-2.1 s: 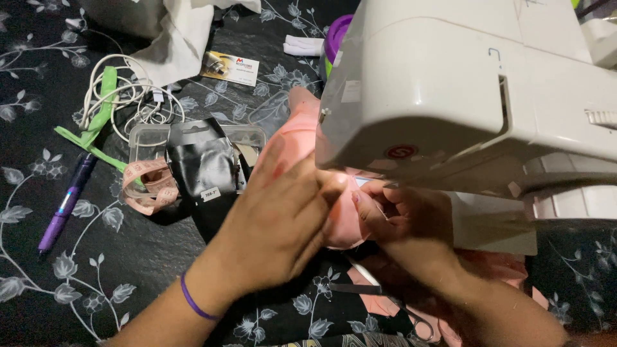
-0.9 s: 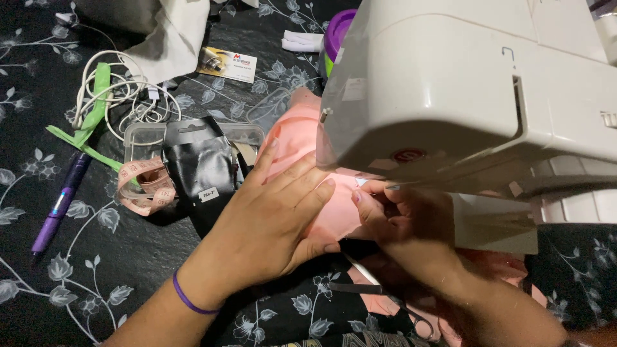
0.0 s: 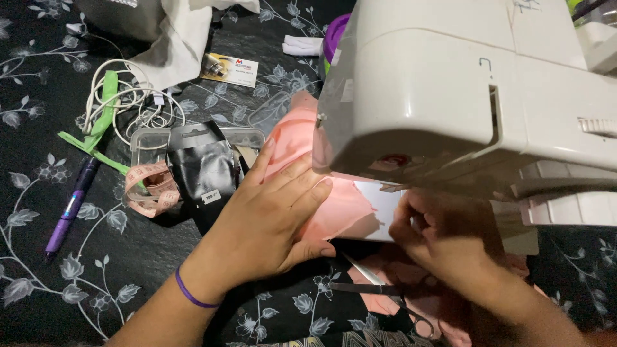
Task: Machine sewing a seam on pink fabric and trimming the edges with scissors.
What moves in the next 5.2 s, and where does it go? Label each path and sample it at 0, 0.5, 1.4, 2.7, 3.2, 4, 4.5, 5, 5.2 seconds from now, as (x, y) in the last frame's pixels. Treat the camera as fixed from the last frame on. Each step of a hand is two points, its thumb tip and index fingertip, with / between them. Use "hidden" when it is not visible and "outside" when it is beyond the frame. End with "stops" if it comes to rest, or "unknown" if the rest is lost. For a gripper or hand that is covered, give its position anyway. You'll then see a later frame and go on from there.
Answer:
pink fabric piece: (307, 154) (301, 165) (334, 185) (326, 201) (326, 205) (322, 200) (295, 113) (294, 107) (294, 108)
left hand: (337, 252)/(328, 186) (342, 230)/(346, 221) (330, 204)/(336, 181) (342, 190)/(314, 116) (348, 186)/(323, 111) (329, 181)/(312, 117) (343, 190)/(315, 201) (327, 179)/(315, 117) (327, 180)/(315, 120)
right hand: (400, 225)/(406, 230) (381, 221)/(369, 192) (363, 241)/(354, 215) (366, 253)/(343, 217) (373, 281)/(343, 217) (355, 251)/(340, 210) (351, 240)/(336, 200) stops

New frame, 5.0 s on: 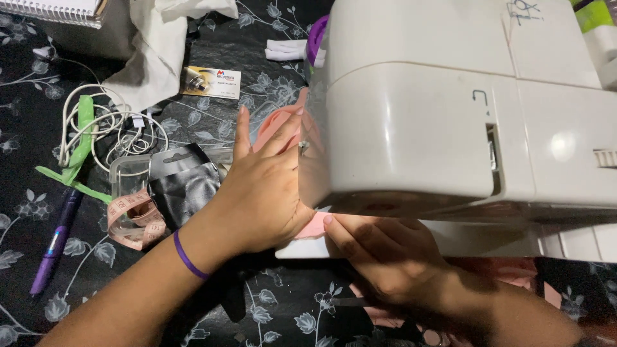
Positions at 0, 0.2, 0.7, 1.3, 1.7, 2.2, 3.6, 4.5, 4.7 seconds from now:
pink fabric piece: (276, 128) (276, 128) (274, 125) (273, 127) (272, 125) (274, 120) (290, 108) (289, 102) (290, 100)
left hand: (319, 200)/(301, 132) (319, 200)/(301, 136) (326, 193)/(299, 129) (340, 216)/(300, 146) (306, 207)/(291, 134) (336, 204)/(302, 124) (307, 172)/(313, 108) (283, 168)/(301, 116) (282, 165)/(291, 135)
right hand: (347, 269)/(328, 224) (347, 267)/(327, 224) (346, 265)/(326, 223) (354, 269)/(325, 221) (347, 264)/(325, 222) (346, 265)/(324, 219) (330, 257)/(327, 223) (327, 268)/(329, 223) (328, 265)/(331, 223)

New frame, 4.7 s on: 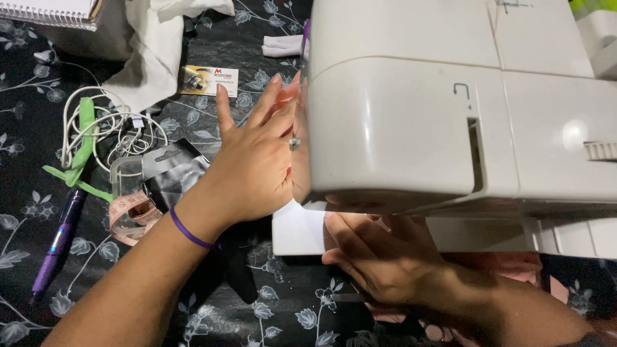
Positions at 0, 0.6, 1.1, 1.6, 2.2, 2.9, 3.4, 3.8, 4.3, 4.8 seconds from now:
pink fabric piece: (286, 96) (285, 95) (287, 93) (286, 97) (279, 156) (309, 256) (319, 270) (318, 257) (317, 256) (325, 271)
left hand: (279, 162)/(289, 132) (279, 158)/(296, 109) (281, 154)/(298, 117) (289, 158)/(309, 99) (265, 195)/(281, 172) (363, 327)/(365, 317) (265, 239)/(262, 212) (274, 221)/(268, 208) (280, 228)/(276, 222) (271, 252)/(258, 268)
right hand: (325, 261)/(328, 219) (324, 260)/(330, 220) (368, 211)/(372, 195) (382, 186)/(373, 179) (395, 175)/(406, 197) (396, 178)/(403, 140) (399, 185)/(399, 145) (396, 178)/(408, 203) (374, 194)/(382, 195) (384, 237)/(383, 234)

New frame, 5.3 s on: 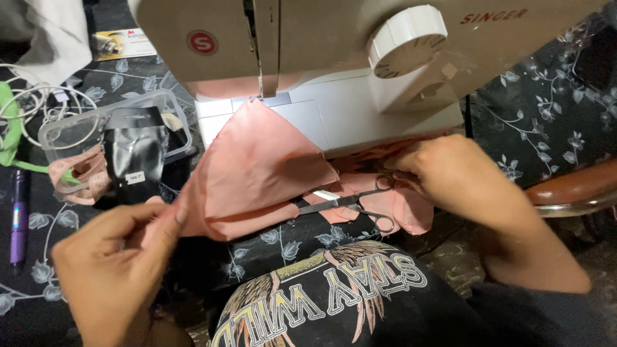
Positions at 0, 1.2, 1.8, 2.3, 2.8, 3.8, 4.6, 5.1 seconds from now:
pink fabric piece: (251, 175) (226, 164) (220, 166) (223, 169) (224, 169) (222, 167) stops
yellow thread snips: hidden (270, 171) (254, 158) (259, 162) (258, 160) (256, 157) (251, 154) (246, 152)
left hand: (178, 208)/(172, 204) (200, 150)/(209, 142) (195, 142)/(216, 134) (199, 144)/(219, 136) stops
right hand: (405, 182)/(391, 170) (252, 161)/(283, 178) (235, 155)/(265, 179) (244, 157)/(269, 180) (243, 156)/(271, 176) (240, 154)/(270, 178) (229, 149)/(219, 142) (225, 145)/(206, 128)

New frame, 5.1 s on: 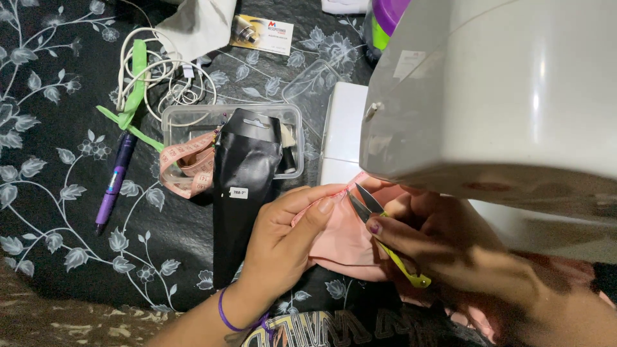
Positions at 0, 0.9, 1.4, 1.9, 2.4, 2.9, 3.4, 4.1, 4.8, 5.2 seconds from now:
left hand: (329, 205)/(345, 191) (330, 204)/(347, 192) (329, 204)/(343, 192) (329, 206)/(346, 192) (328, 202)/(344, 192) (328, 203)/(344, 193) (329, 204)/(345, 192) (335, 214)/(352, 202) (330, 206)/(348, 196) (330, 205)/(348, 195)
right hand: (365, 223)/(342, 186) (367, 224)/(388, 263) (363, 223)/(395, 269) (364, 222)/(376, 252) (370, 225)/(356, 179) (363, 233)/(346, 186) (366, 227)/(356, 186) (366, 217)/(359, 182) (364, 227)/(347, 200) (369, 229)/(359, 191)

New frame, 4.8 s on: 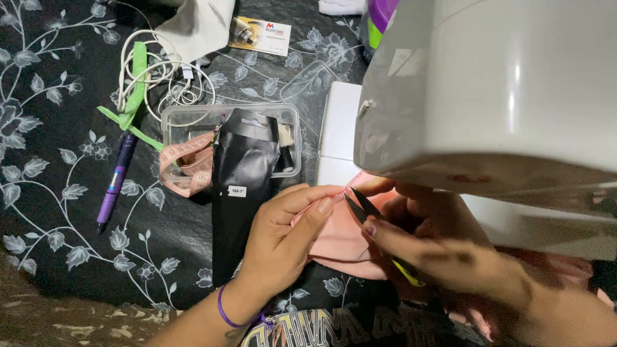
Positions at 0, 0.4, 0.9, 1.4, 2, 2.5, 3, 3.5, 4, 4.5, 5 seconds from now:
pink fabric piece: (343, 233) (343, 233) (344, 232) (352, 222) (349, 227) (347, 228) (347, 228) (349, 226) (345, 227) (342, 231) (342, 232)
yellow thread snips: (382, 238) (382, 237) (382, 237) (392, 237) (357, 258) (361, 253) (386, 266) (389, 246) (364, 241) stops
left hand: (327, 204)/(344, 194) (326, 203)/(344, 193) (326, 204)/(345, 192) (329, 205)/(339, 199) (331, 217)/(334, 210) stops
right hand: (361, 225)/(343, 198) (365, 226)/(356, 189) (364, 226)/(352, 192) (359, 261)/(353, 240) (332, 257)/(337, 195) (336, 241)/(347, 192) (373, 226)/(370, 206) (368, 243)/(370, 193) (340, 260)/(357, 185) (352, 209)/(352, 187) (349, 208)/(360, 188)

